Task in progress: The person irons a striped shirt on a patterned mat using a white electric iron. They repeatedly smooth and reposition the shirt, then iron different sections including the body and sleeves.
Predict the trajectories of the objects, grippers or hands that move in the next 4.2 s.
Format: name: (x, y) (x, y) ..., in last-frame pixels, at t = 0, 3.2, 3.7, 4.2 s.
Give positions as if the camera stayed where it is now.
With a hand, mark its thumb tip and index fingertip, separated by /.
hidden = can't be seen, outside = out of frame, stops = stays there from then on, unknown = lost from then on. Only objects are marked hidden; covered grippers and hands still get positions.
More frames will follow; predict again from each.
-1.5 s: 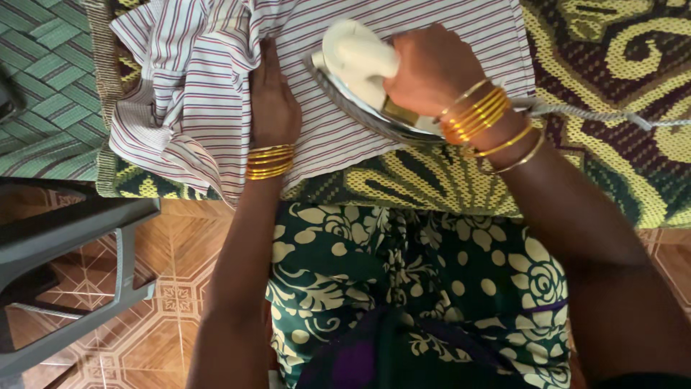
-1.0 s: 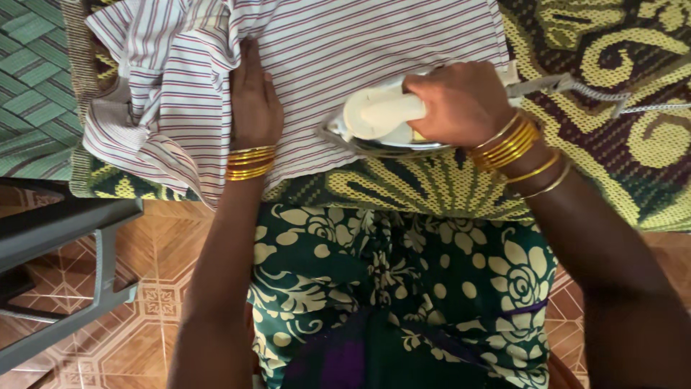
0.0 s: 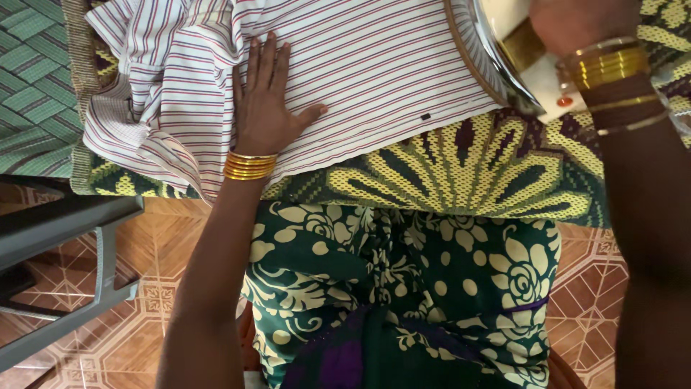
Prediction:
left hand: (326, 108)/(283, 42) (301, 54)/outside (304, 55)/outside (304, 58)/outside

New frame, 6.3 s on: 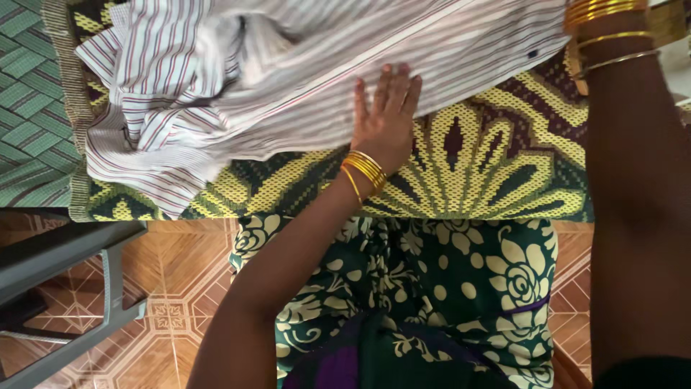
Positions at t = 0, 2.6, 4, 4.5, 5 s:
white electric iron: (667, 38) (667, 38) hidden hidden (666, 82)
white striped shirt: (302, 76) (314, 69) (326, 67) (325, 76) (316, 80)
left hand: (400, 122)/(416, 74) (375, 102)/(362, 54) (309, 170)/(321, 154) (351, 177)/(346, 171) (413, 138)/(401, 85)

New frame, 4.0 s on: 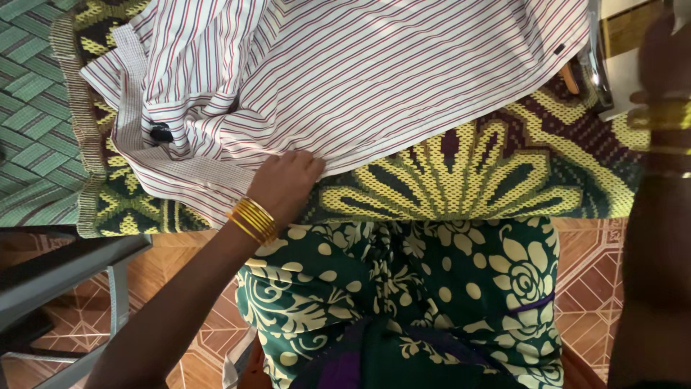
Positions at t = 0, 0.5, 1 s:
white striped shirt: (318, 81) (318, 89) (310, 94)
left hand: (306, 182)/(318, 166) (348, 186)/(343, 181) (407, 146)/(393, 95)

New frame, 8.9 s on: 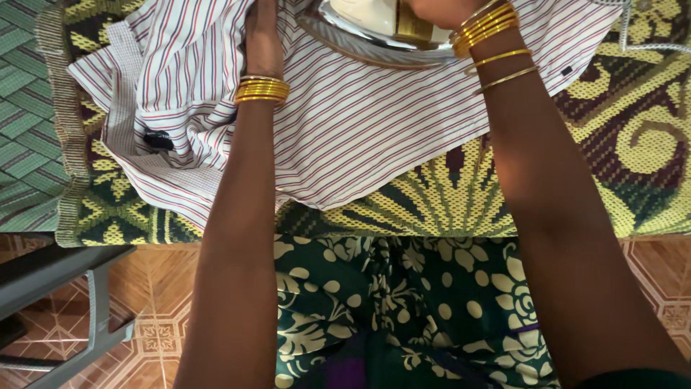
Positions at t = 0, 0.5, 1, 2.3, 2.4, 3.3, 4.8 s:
white electric iron: hidden hidden hidden (438, 91) (450, 88) (500, 73) (483, 95)
left hand: outside (282, 11)/outside (305, 39)/(295, 3) (327, 80)/(317, 40) (336, 82)/(325, 43) (372, 124)/(362, 71) (382, 146)/(347, 91)

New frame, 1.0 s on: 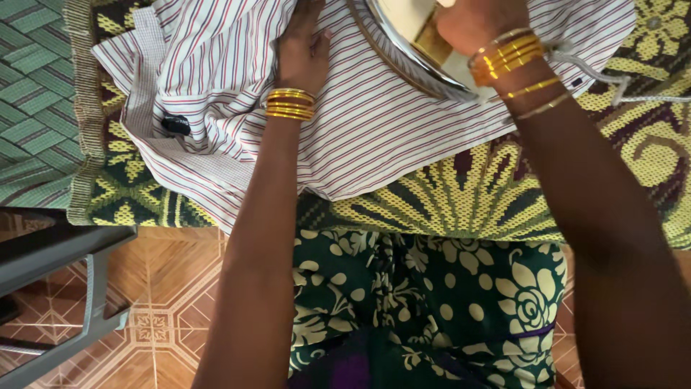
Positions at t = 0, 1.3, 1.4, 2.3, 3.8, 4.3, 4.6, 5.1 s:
white electric iron: hidden (458, 93) (469, 91) (520, 80) (503, 100) (491, 77) (481, 93) (487, 77)
left hand: (326, 30)/outside (345, 73)/(339, 33) (353, 77)/(346, 36) (387, 122)/(381, 68) (396, 144)/(364, 87) (387, 166)/(353, 75) (385, 167)/(352, 75) (380, 167)/(350, 75)

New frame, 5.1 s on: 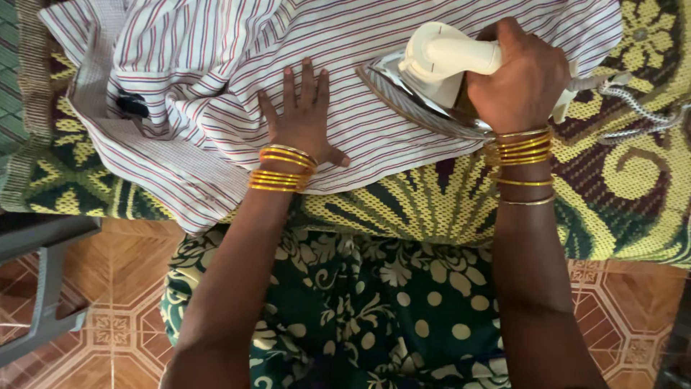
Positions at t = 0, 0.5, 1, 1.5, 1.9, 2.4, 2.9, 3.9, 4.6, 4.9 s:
white electric iron: (459, 84) (447, 96) (451, 109) (485, 102) (453, 114) (493, 98) (475, 105) (424, 94) (423, 79) (408, 66)
left hand: (348, 169)/(320, 70) (348, 179)/(334, 76) (341, 181)/(331, 74) (339, 181)/(333, 73) (334, 181)/(331, 74) (332, 181)/(325, 74) (330, 180)/(327, 79) (334, 165)/(289, 71) (321, 157)/(280, 63) (319, 156)/(280, 63)
right hand: (481, 66)/(487, 56) (469, 83)/(469, 74) (466, 90)/(478, 88) (505, 85)/(506, 88) (463, 96)/(470, 96) (529, 82)/(528, 82) (489, 91)/(496, 85) (453, 74)/(450, 58) (456, 59)/(451, 40) (441, 36)/(441, 19)

